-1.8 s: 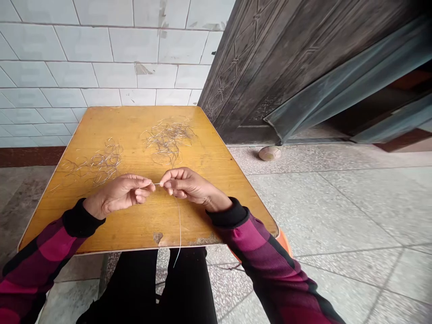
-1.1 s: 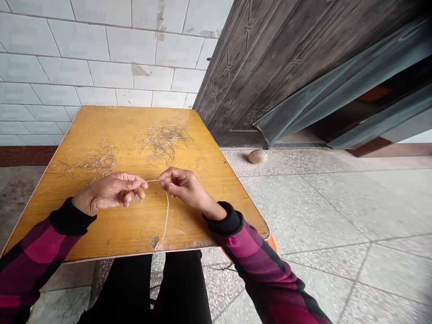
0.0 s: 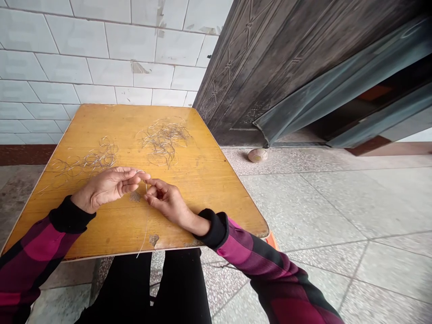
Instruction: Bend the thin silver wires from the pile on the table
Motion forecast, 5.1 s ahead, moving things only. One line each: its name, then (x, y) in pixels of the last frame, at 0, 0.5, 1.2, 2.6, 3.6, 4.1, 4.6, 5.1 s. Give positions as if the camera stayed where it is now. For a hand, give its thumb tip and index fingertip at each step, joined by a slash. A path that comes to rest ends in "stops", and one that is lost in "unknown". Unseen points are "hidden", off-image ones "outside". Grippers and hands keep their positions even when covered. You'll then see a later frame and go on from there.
thin silver wire: (147, 194) (139, 200) (136, 204) (148, 196) (140, 197) (137, 198) (138, 198) (149, 186)
left hand: (138, 173)/(141, 172) (128, 172)/(134, 171) (137, 181)/(140, 184) (148, 188)/(143, 194) (138, 193)/(131, 199) (136, 198)/(126, 204) (134, 196)/(126, 202) (146, 190)/(144, 193)
right hand: (144, 197)/(140, 183) (146, 209)/(135, 202) (150, 213)/(137, 209) (151, 203)/(151, 206) (149, 207)/(149, 205) (147, 209)/(148, 206) (145, 210)/(146, 206) (154, 197)/(155, 191)

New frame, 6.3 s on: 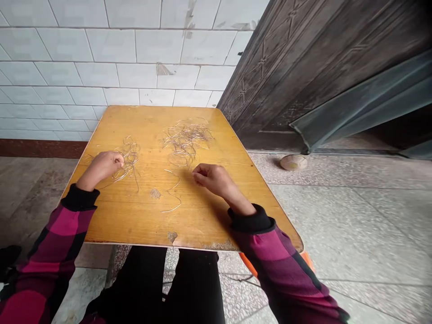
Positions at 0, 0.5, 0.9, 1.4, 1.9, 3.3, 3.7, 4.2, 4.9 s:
thin silver wire: hidden hidden hidden (131, 128) (159, 163) (169, 173) (175, 184) (177, 179) (178, 187)
right hand: (195, 175)/(195, 179) (194, 175)/(193, 179) (193, 175)/(192, 179) (192, 173)/(192, 176) (186, 184)/(186, 183) (179, 163)/(177, 165) (178, 173)/(180, 174) (188, 166)/(188, 164) (181, 185)/(181, 188)

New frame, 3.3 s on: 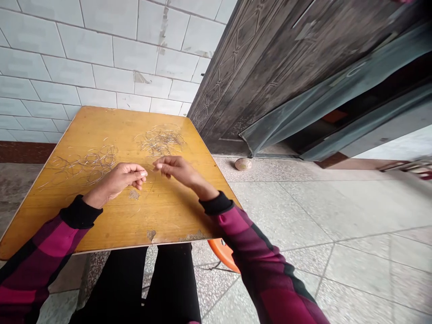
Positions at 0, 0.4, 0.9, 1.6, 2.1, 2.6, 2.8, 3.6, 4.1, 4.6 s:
thin silver wire: (148, 173) (153, 184) (156, 179) (156, 186) (150, 177) (146, 175) (144, 174) (147, 169) (140, 180) (137, 195)
left hand: (149, 175)/(146, 179) (149, 176)/(150, 175) (147, 187)/(150, 188) (155, 194)/(153, 196) (147, 179)/(146, 179) (137, 172)/(138, 170) (134, 172)/(137, 169) (132, 169)/(132, 167) (127, 171)/(127, 168) (139, 182)/(138, 184)
right hand: (157, 164)/(156, 166) (157, 172)/(158, 174) (165, 166)/(165, 165) (159, 183)/(160, 187) (157, 181)/(152, 183) (153, 185)/(149, 184) (155, 180)/(155, 180) (164, 170)/(158, 171) (158, 196)/(141, 187) (153, 206)/(138, 202)

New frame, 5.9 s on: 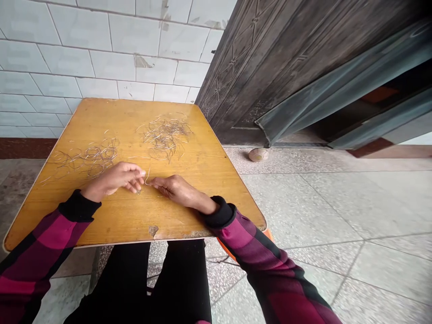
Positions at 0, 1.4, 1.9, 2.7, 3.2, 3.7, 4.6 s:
thin silver wire: (146, 179) (147, 180) (146, 182) (148, 184) (149, 185) (144, 176) (162, 165)
left hand: (145, 173)/(142, 179) (147, 171)/(142, 177) (143, 169)/(138, 174) (146, 172)/(143, 177) (150, 176)/(146, 181) (145, 176)/(144, 182) (156, 178)/(155, 164)
right hand: (156, 186)/(147, 185) (150, 204)/(143, 204) (156, 183)/(152, 186) (157, 198)/(147, 195) (152, 207)/(151, 204) (155, 191)/(147, 185) (168, 162)/(170, 165)

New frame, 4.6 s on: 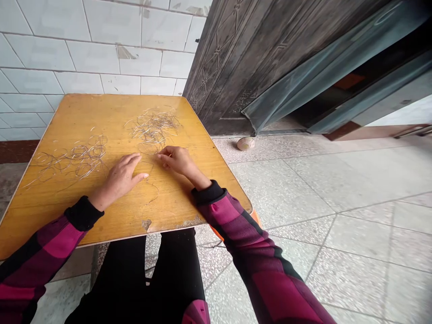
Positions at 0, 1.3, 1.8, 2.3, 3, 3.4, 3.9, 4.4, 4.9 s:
thin silver wire: hidden hidden hidden hidden hidden (100, 126) (143, 130) (149, 169) (149, 170)
left hand: (147, 174)/(145, 160) (136, 162)/(134, 153) unknown
right hand: (158, 157)/(160, 159) (163, 195)/(160, 191) (156, 189)/(164, 189) (160, 180)/(164, 186) (154, 152)/(154, 154) (158, 154)/(155, 156) (159, 141)/(154, 141) (154, 171)/(146, 161) (156, 172)/(155, 176)

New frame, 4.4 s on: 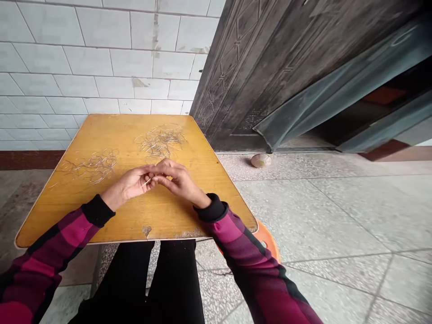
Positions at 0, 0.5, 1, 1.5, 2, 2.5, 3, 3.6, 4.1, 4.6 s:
thin silver wire: (151, 177) (151, 179) (154, 187) (156, 179) (150, 166) (149, 167) (143, 177) (141, 185) (142, 189) (141, 179)
left hand: (154, 167)/(151, 168) (142, 171)/(145, 175) (146, 191)/(148, 196) (146, 185)/(146, 186) (140, 175)/(139, 174) (136, 170)/(135, 169) (137, 171)/(136, 170) (139, 175)/(138, 175) (143, 181)/(142, 180) (137, 170)/(135, 170)
right hand: (155, 179)/(149, 171) (157, 180)/(156, 184) (159, 185)/(165, 189) (159, 181)/(158, 184) (159, 163)/(157, 166) (155, 169)/(155, 173) (147, 188)/(140, 187) (144, 195)/(138, 199) (150, 201)/(145, 208) (147, 190)/(143, 192)

